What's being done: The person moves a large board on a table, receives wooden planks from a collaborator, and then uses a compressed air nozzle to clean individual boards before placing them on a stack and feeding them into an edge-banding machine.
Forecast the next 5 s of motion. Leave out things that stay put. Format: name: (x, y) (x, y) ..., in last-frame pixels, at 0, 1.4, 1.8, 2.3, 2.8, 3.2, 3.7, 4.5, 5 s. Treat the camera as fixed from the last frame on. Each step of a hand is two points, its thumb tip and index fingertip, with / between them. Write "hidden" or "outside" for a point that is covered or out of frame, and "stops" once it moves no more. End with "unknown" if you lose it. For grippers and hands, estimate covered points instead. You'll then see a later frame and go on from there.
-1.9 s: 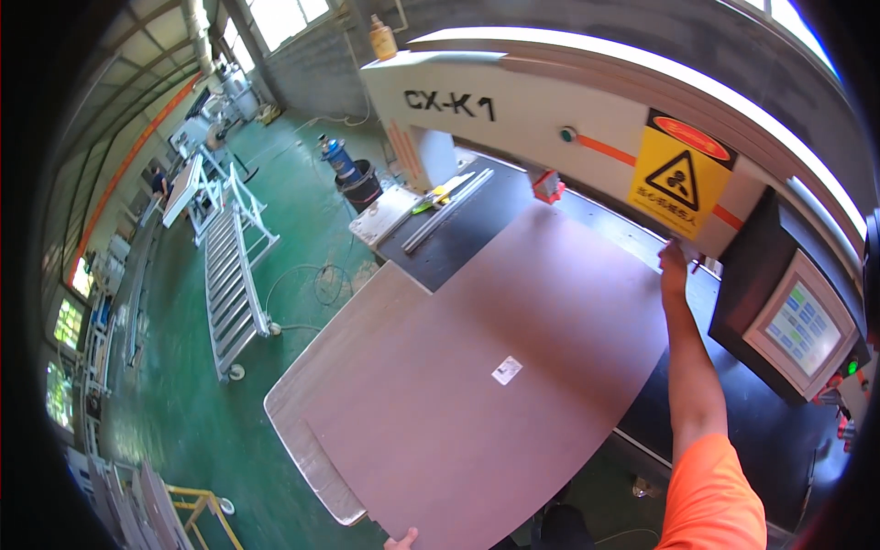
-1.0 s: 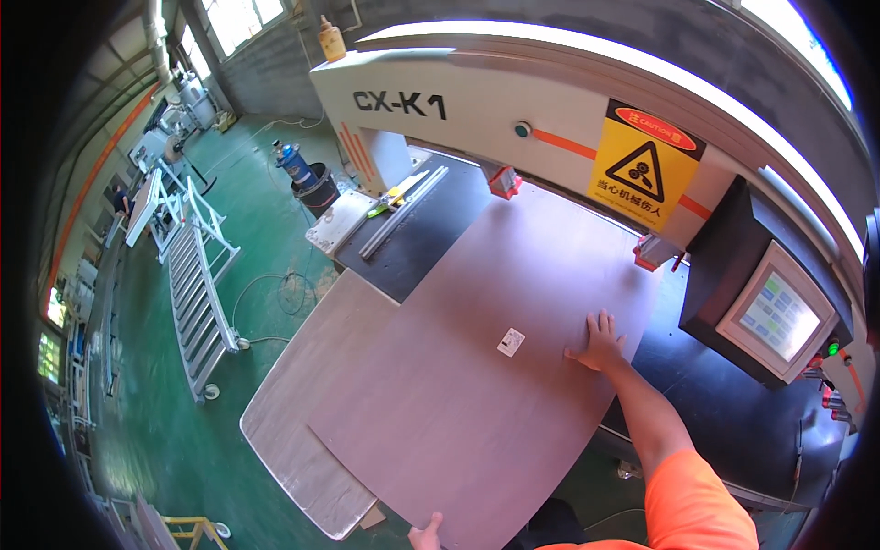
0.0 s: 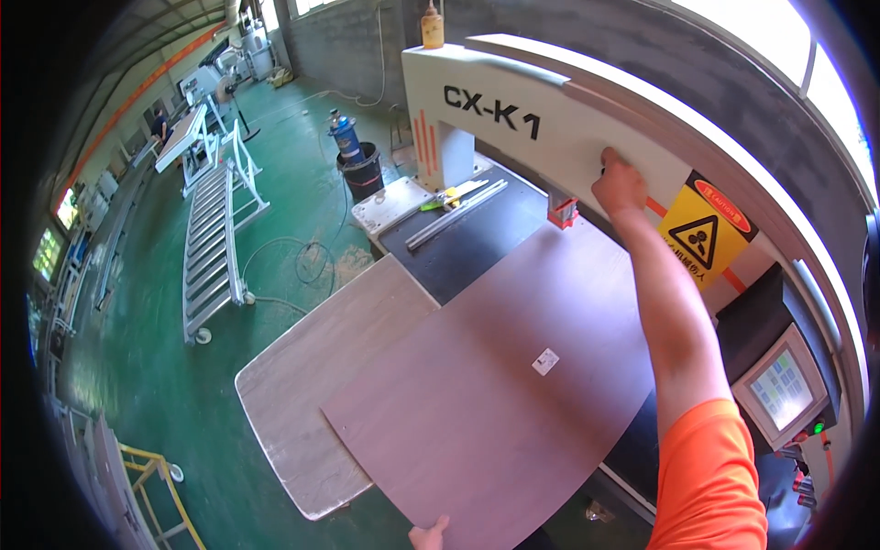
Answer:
large mauve board with white label: (516, 378) (523, 353) stops
left hand: (448, 516)/(440, 517) outside outside unknown
right hand: (609, 175)/(607, 162) (368, 505)/(354, 481) (275, 496)/(273, 483) (164, 415)/(162, 408) (173, 381)/(178, 377) (147, 340)/(148, 337) (90, 398)/(89, 399) unknown

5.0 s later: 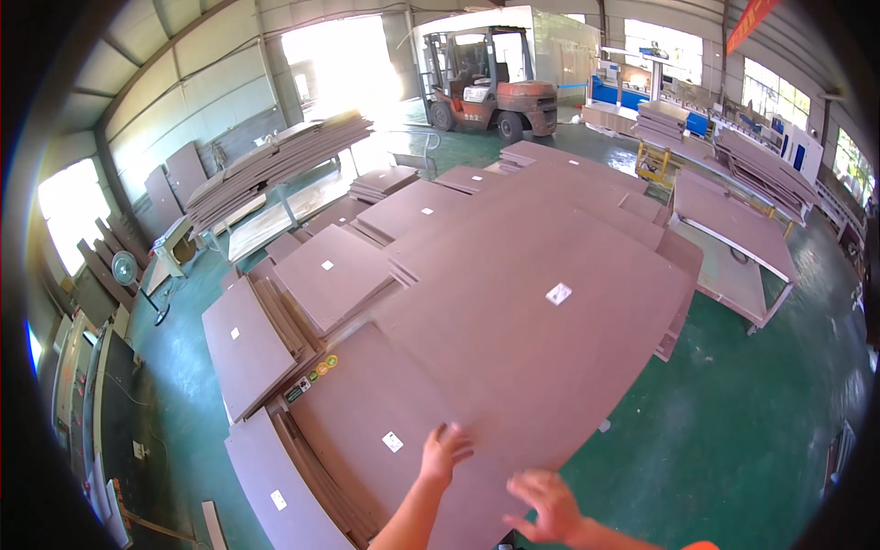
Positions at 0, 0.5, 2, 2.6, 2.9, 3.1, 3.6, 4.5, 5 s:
shorter mauve board with white label: (529, 316) (448, 491) (70, 413) (72, 373) (76, 377) (84, 382) (90, 401) (89, 417) (87, 412)
left hand: (455, 431)/(454, 431) (313, 528)/(315, 529) (136, 534)/(136, 532) (111, 471)/(112, 470) (96, 446)/(100, 444) (95, 425)/(99, 428) (98, 430)/(102, 432) (103, 409)/(106, 411) (101, 408)/(105, 410)
right hand: (518, 509)/(529, 473) (615, 521)/(602, 507) (85, 397)/(92, 392) (87, 352)/(92, 348) (94, 346)/(97, 349) (98, 349)/(101, 352) (101, 378)/(104, 380) (102, 401)/(103, 400) (96, 392)/(96, 393)

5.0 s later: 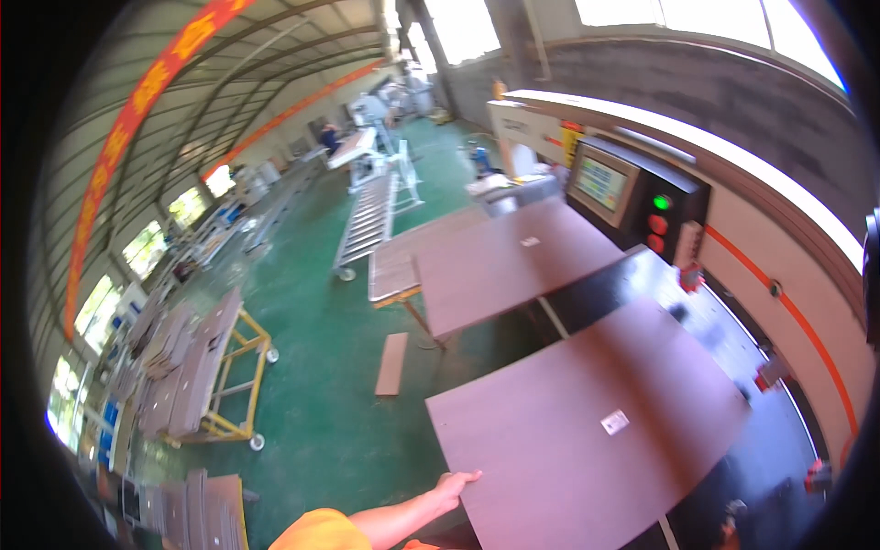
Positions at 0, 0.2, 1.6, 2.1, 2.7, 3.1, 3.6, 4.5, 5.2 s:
large mauve board with white label: (509, 258) (509, 258) (509, 258) (509, 258) (500, 265) (473, 266) (413, 291) (380, 327) (464, 302)
shorter mauve board with white label: (594, 429) (593, 426) (641, 384) (634, 393) (637, 387) stops
compressed air gun with hose: (730, 525) (720, 521) (705, 364) (665, 470) (549, 369) (508, 328) (447, 330) (436, 346) (444, 380)
left hand: (480, 474)/(480, 476) (477, 470)/(479, 472) (555, 447)/(552, 453) (564, 453)/(556, 464) (439, 338)/(444, 348) (382, 322)/(384, 326) (426, 332)/(430, 339) (326, 382)/(329, 393) (356, 331)/(362, 335)
right hand: (726, 530)/(735, 525) (714, 539)/(723, 530) (731, 388)/(700, 394) (700, 481)/(668, 486) (577, 379)/(559, 402) (537, 341)/(521, 360) (475, 348)/(467, 362) (458, 352)/(448, 373) (471, 400)/(453, 401)

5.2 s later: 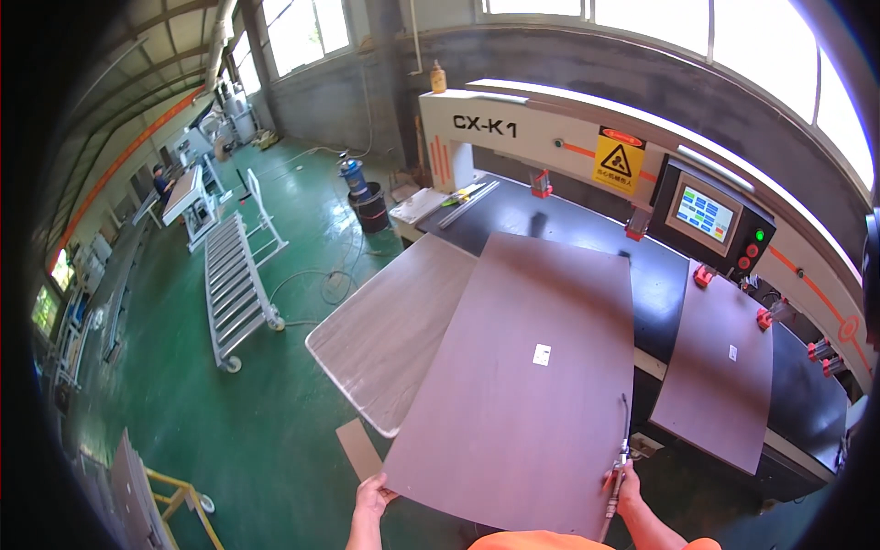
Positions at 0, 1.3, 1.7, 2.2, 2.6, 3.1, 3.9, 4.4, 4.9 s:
large mauve board with white label: (529, 368) (531, 289) (537, 284) (544, 284) (542, 289) (551, 297) (584, 313) (541, 295) (540, 287)
compressed air gun with hose: (620, 465) (600, 362) (705, 409) (696, 402) (704, 435) (640, 441) (627, 450) (652, 478) (649, 444)
left hand: (389, 477)/(394, 474) (504, 414)/(497, 428) (464, 386)/(466, 392) (460, 379)/(466, 385) (455, 376)/(460, 384) (454, 368)/(461, 377) (519, 360)/(515, 373) (461, 360)/(465, 372) (464, 374)/(465, 394)
right hand: (631, 460)/(610, 474) (607, 354)/(591, 372) (718, 403)/(700, 407) (706, 400)/(686, 411) (715, 432)/(695, 438) (645, 440)/(627, 452) (635, 442)/(609, 448) (658, 476)/(640, 469) (664, 434)/(641, 442)

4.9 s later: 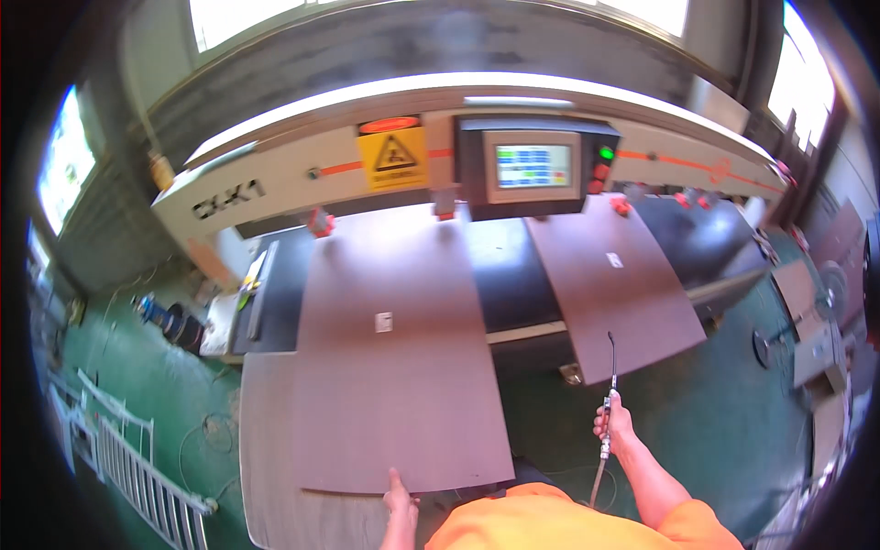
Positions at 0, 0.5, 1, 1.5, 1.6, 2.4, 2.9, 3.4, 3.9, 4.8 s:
shorter mauve board with white label: (612, 282) (612, 282) (612, 282) (612, 282) (612, 282) (631, 302) (637, 317) (622, 331) (607, 301) (603, 286)
compressed air gun with hose: (608, 410) (370, 255) (351, 262) (670, 425) (703, 436) (690, 397) (731, 351) (684, 262) (690, 319) (671, 288)
left hand: (393, 468)/(408, 480) (403, 466)/(414, 485) (399, 469)/(411, 484) (439, 483)/(446, 495) (492, 483)/(490, 494) (652, 411)/(643, 418) (568, 336)/(540, 340) (614, 446)/(607, 458) (667, 379)/(665, 385) (649, 364)/(641, 371)
right hand: (615, 393)/(598, 413) (369, 242)/(370, 272) (352, 240)/(345, 269) (671, 421)/(655, 437) (703, 431)/(686, 444) (698, 392)/(690, 404) (735, 339)/(729, 350) (687, 263)/(691, 279) (692, 315)/(692, 332) (680, 299)/(674, 307)

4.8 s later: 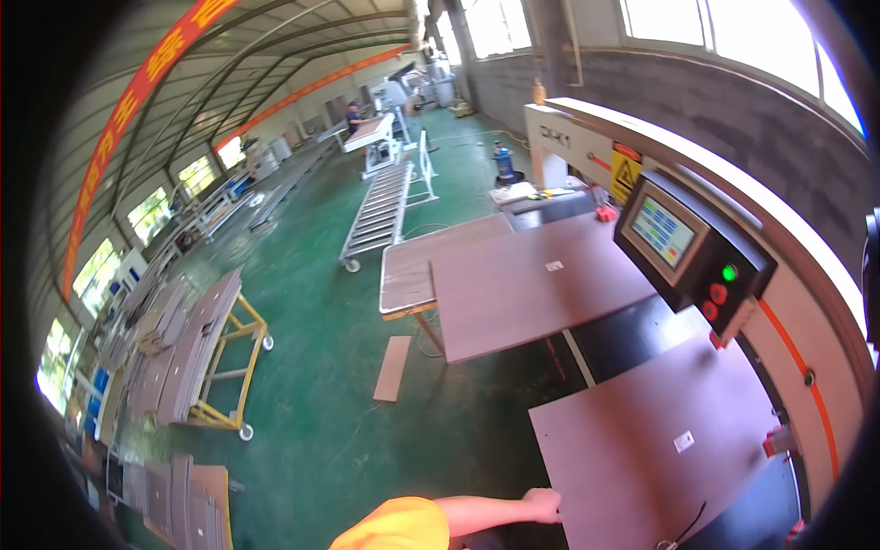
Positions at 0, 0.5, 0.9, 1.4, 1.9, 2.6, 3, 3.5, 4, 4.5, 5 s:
compressed air gun with hose: (674, 539) (692, 516) (687, 525) outside (610, 547) (608, 544) (608, 536) (605, 536) (604, 534) (607, 532) (612, 524)
left hand: (564, 518)/(557, 512) (556, 514)/(602, 501) (556, 512)/(599, 504) (566, 509)/(599, 504) (565, 510)/(597, 500) (578, 491)/(598, 486) stops
right hand: outside (663, 537)/(653, 536) (659, 548)/(651, 546) outside (615, 548)/outside (613, 546)/outside (615, 537)/outside (612, 535)/outside (611, 533)/outside (613, 530)/(597, 546) (619, 523)/(600, 539)

